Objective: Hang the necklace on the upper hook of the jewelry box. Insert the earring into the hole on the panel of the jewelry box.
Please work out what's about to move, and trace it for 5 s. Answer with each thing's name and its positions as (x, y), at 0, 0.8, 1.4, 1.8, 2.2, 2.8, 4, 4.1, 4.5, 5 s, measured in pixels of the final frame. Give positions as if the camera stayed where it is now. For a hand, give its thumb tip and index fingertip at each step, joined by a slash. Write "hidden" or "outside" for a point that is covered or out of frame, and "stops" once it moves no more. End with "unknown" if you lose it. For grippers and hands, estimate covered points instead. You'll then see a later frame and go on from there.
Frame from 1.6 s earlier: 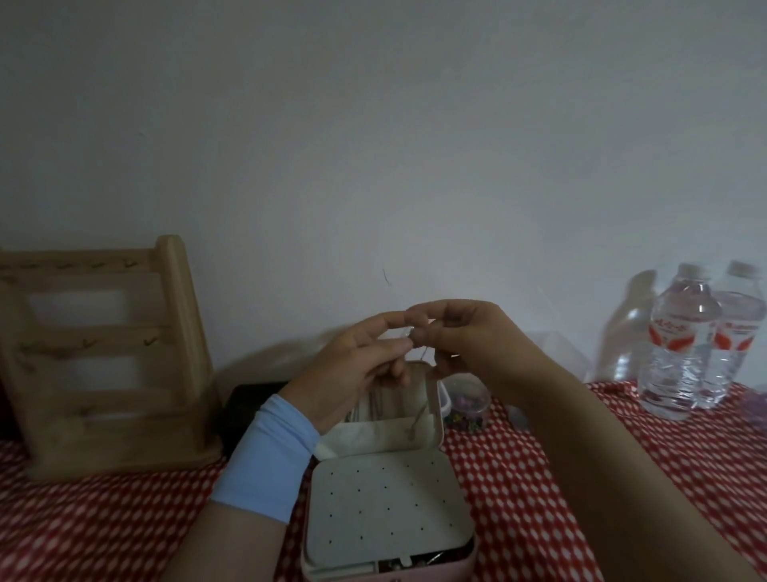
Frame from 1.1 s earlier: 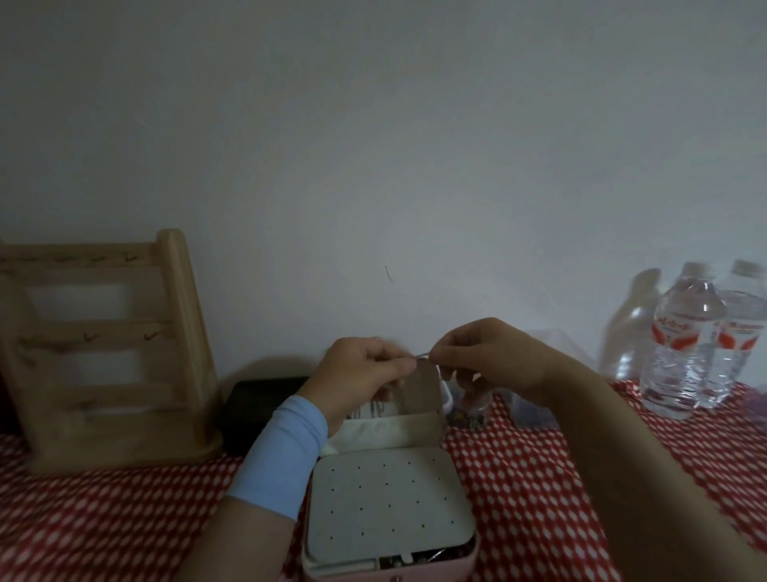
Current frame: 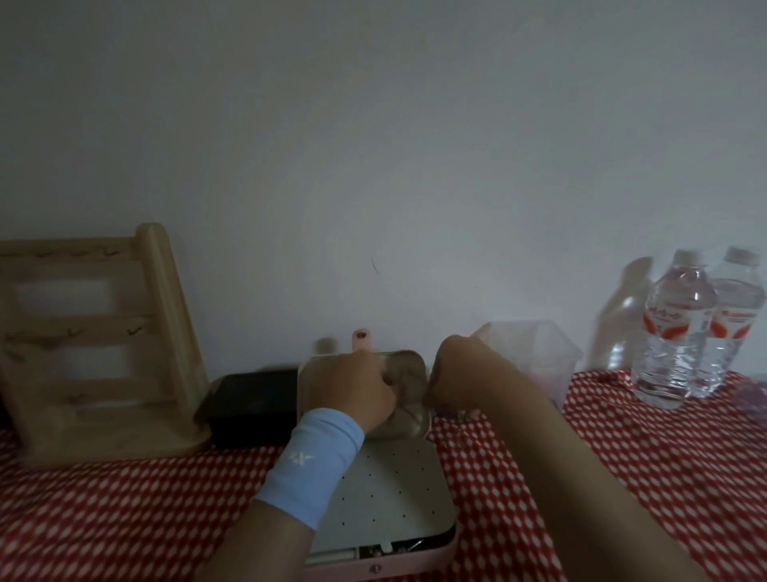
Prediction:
thin silver necklace: (407, 406) (416, 416) (410, 403) (406, 392) (400, 392) (403, 390) (399, 383) stops
pink flower earring: hidden hidden hidden hidden hidden hidden outside outside outside (267, 535)
left hand: (391, 370)/(366, 351) (403, 398)/(418, 394) (395, 386)/(396, 388) (397, 395)/(390, 401) (395, 395)/(379, 406) (392, 400)/(389, 403) (312, 432)/(305, 404) (318, 444)/(307, 404) (314, 455)/(316, 396) outside
right hand: (427, 392)/(442, 385) (443, 449)/(448, 440) (409, 385)/(405, 380) (408, 418)/(423, 386) (407, 389)/(416, 383) (410, 368)/(405, 372) (403, 389)/(402, 393) (398, 405)/(401, 397) (402, 458)/(406, 413) (243, 559)/(260, 546)

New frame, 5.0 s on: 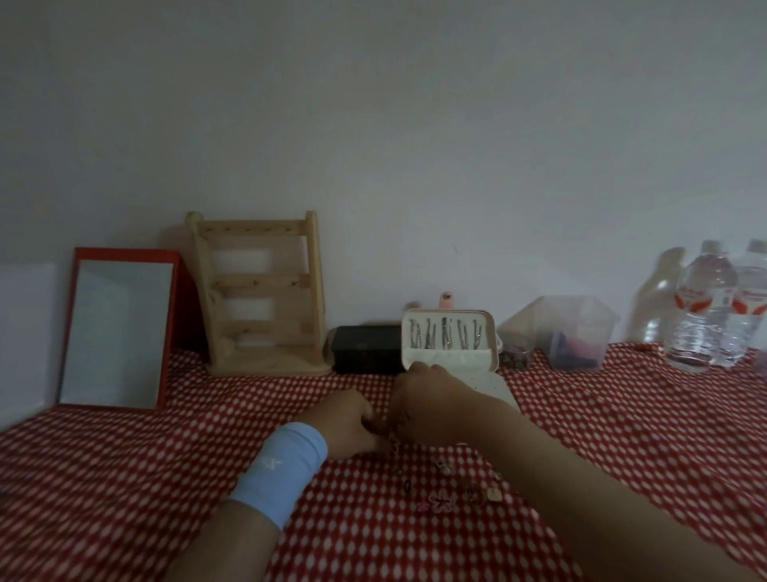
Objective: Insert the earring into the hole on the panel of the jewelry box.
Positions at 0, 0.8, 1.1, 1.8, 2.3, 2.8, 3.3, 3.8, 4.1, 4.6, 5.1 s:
pink flower earring: (392, 414) (396, 364) (421, 339) (416, 349) (421, 348) (426, 385) (427, 388) (425, 388) (424, 387) (426, 385) hidden
left hand: (392, 446)/(381, 447) (391, 380)/(399, 374) (419, 339)/(422, 346) (419, 337)/(423, 352) (420, 335)/(423, 348) (421, 374)/(423, 370) (413, 368)/(416, 365) (418, 370)/(419, 371) (416, 368)/(414, 372) (419, 371)/(418, 372) (411, 372)/(413, 370)
right hand: (385, 418)/(390, 418) (405, 362)/(405, 365) (421, 337)/(422, 335) (420, 347)/(421, 346) (426, 346)/(427, 352) (422, 373)/(437, 383) (428, 372)/(442, 379) (424, 370)/(436, 378) (427, 370)/(434, 378) (424, 369)/(437, 379) (414, 385)/(414, 380)

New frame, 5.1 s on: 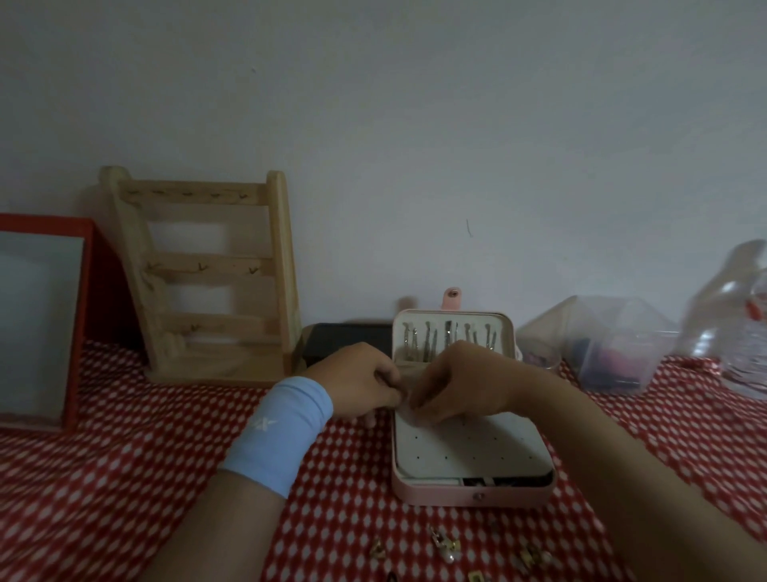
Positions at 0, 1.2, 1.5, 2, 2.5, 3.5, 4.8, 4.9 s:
left hand: (404, 395)/(407, 391) (409, 389)/(406, 380) (419, 377)/(413, 363) (413, 393)/(416, 389) (406, 392)/(409, 383) (412, 400)/(420, 395) (413, 403)/(420, 402) (417, 402)/(419, 401)
right hand: (408, 417)/(408, 409) (412, 389)/(408, 379) (424, 385)/(411, 379) (417, 394)/(411, 387) (415, 394)/(411, 390) (418, 395)/(415, 391) (425, 402)/(412, 395) (425, 402)/(414, 398)

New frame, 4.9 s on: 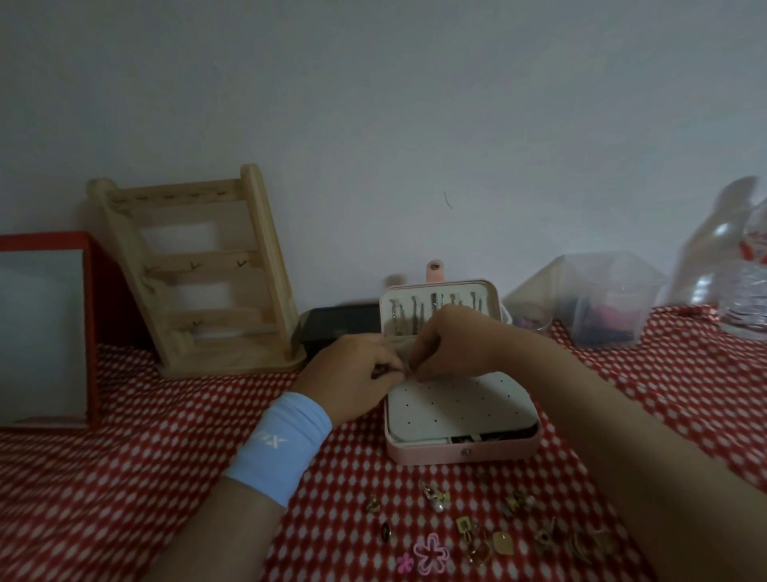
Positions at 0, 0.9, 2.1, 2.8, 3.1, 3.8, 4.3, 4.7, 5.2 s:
pink flower earring: (427, 554) hidden (406, 341) (424, 373) (421, 384) stops
left hand: (406, 372)/(410, 371) (405, 537)/(398, 531) (401, 343)/(407, 340) (402, 370)/(406, 368) (397, 373)/(404, 367) (408, 383)/(410, 367) (408, 388)/(407, 372) (408, 384)/(405, 368) (395, 375)/(399, 369)
right hand: (415, 372)/(405, 369) (428, 578)/(415, 537) (422, 343)/(409, 341) (409, 367)/(413, 375) (413, 380)/(428, 391) (409, 386)/(425, 389) (411, 382)/(409, 384) (406, 387)/(397, 385) (410, 382)/(397, 381)

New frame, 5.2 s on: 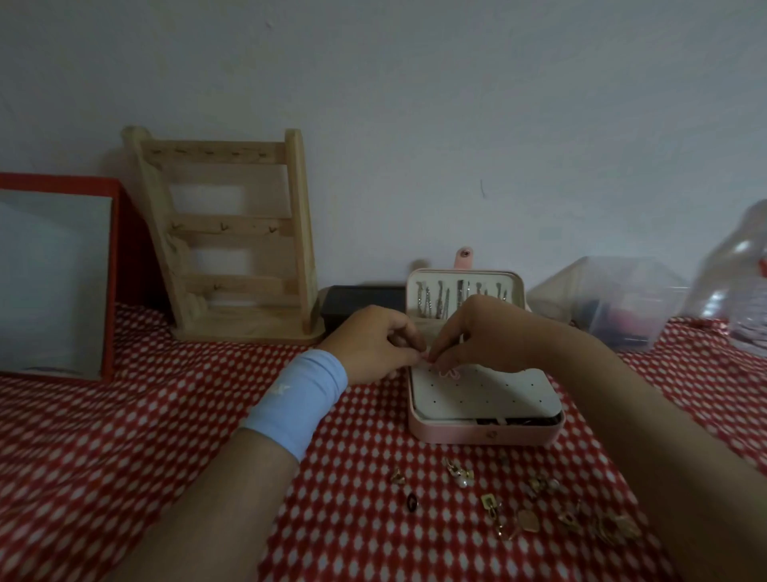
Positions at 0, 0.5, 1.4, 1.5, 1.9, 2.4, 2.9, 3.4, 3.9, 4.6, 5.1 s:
pink flower earring: (448, 371) (444, 367) (446, 347) (449, 351) (436, 359) (446, 354) (440, 336) (445, 358) hidden hidden hidden
left hand: (420, 355)/(425, 349) (431, 360)/(427, 346) (438, 339)/(437, 338) (442, 348)/(438, 344) (438, 339)/(437, 343) (434, 342)/(433, 337) (430, 340)/(430, 336) (430, 353)/(434, 350) (427, 360)/(434, 355) (427, 363)/(428, 367) (430, 359)/(431, 366)
right hand: (435, 363)/(423, 360) (431, 361)/(422, 359) (454, 345)/(441, 337) (455, 347)/(441, 339) (440, 349)/(440, 339) (444, 342)/(439, 339) (450, 335)/(438, 340) (439, 348)/(436, 348) (434, 357)/(430, 355) stops

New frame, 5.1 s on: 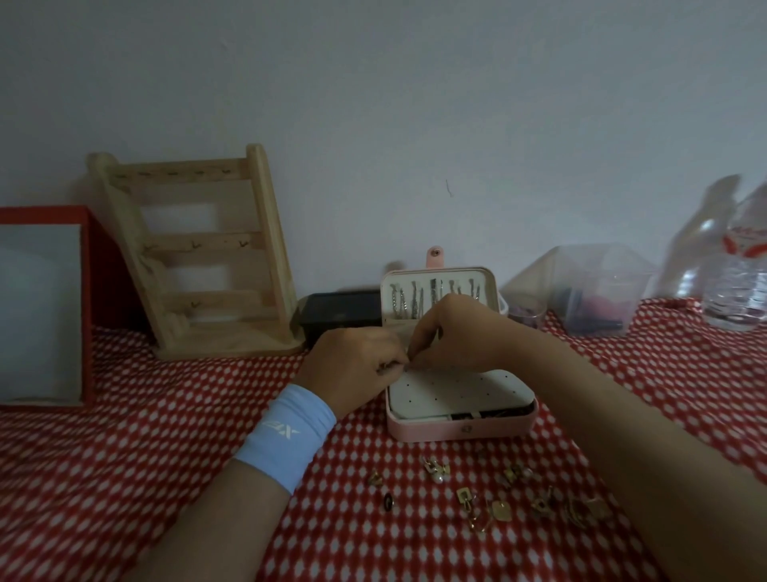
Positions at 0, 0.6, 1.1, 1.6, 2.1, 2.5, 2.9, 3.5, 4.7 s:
dark hoop earring: (387, 502) (387, 502) (387, 502) (387, 502) (405, 446) (419, 404) (432, 364) (431, 305) (421, 299)
left hand: (403, 359)/(406, 366) (406, 365)/(411, 366) (411, 365)/(412, 364) (409, 364)/(403, 361) (369, 478)/(375, 475) (409, 476)/(417, 465) (429, 361)/(423, 350) (422, 310)/(427, 297) (417, 300)/(420, 293)
right hand: (412, 359)/(406, 359) (411, 354)/(407, 350) (411, 364)/(417, 355) (420, 344)/(418, 344) (364, 499)/(392, 487) (415, 433)/(411, 438) (438, 359)/(434, 371) (434, 302)/(427, 312) (422, 317)/(422, 313)

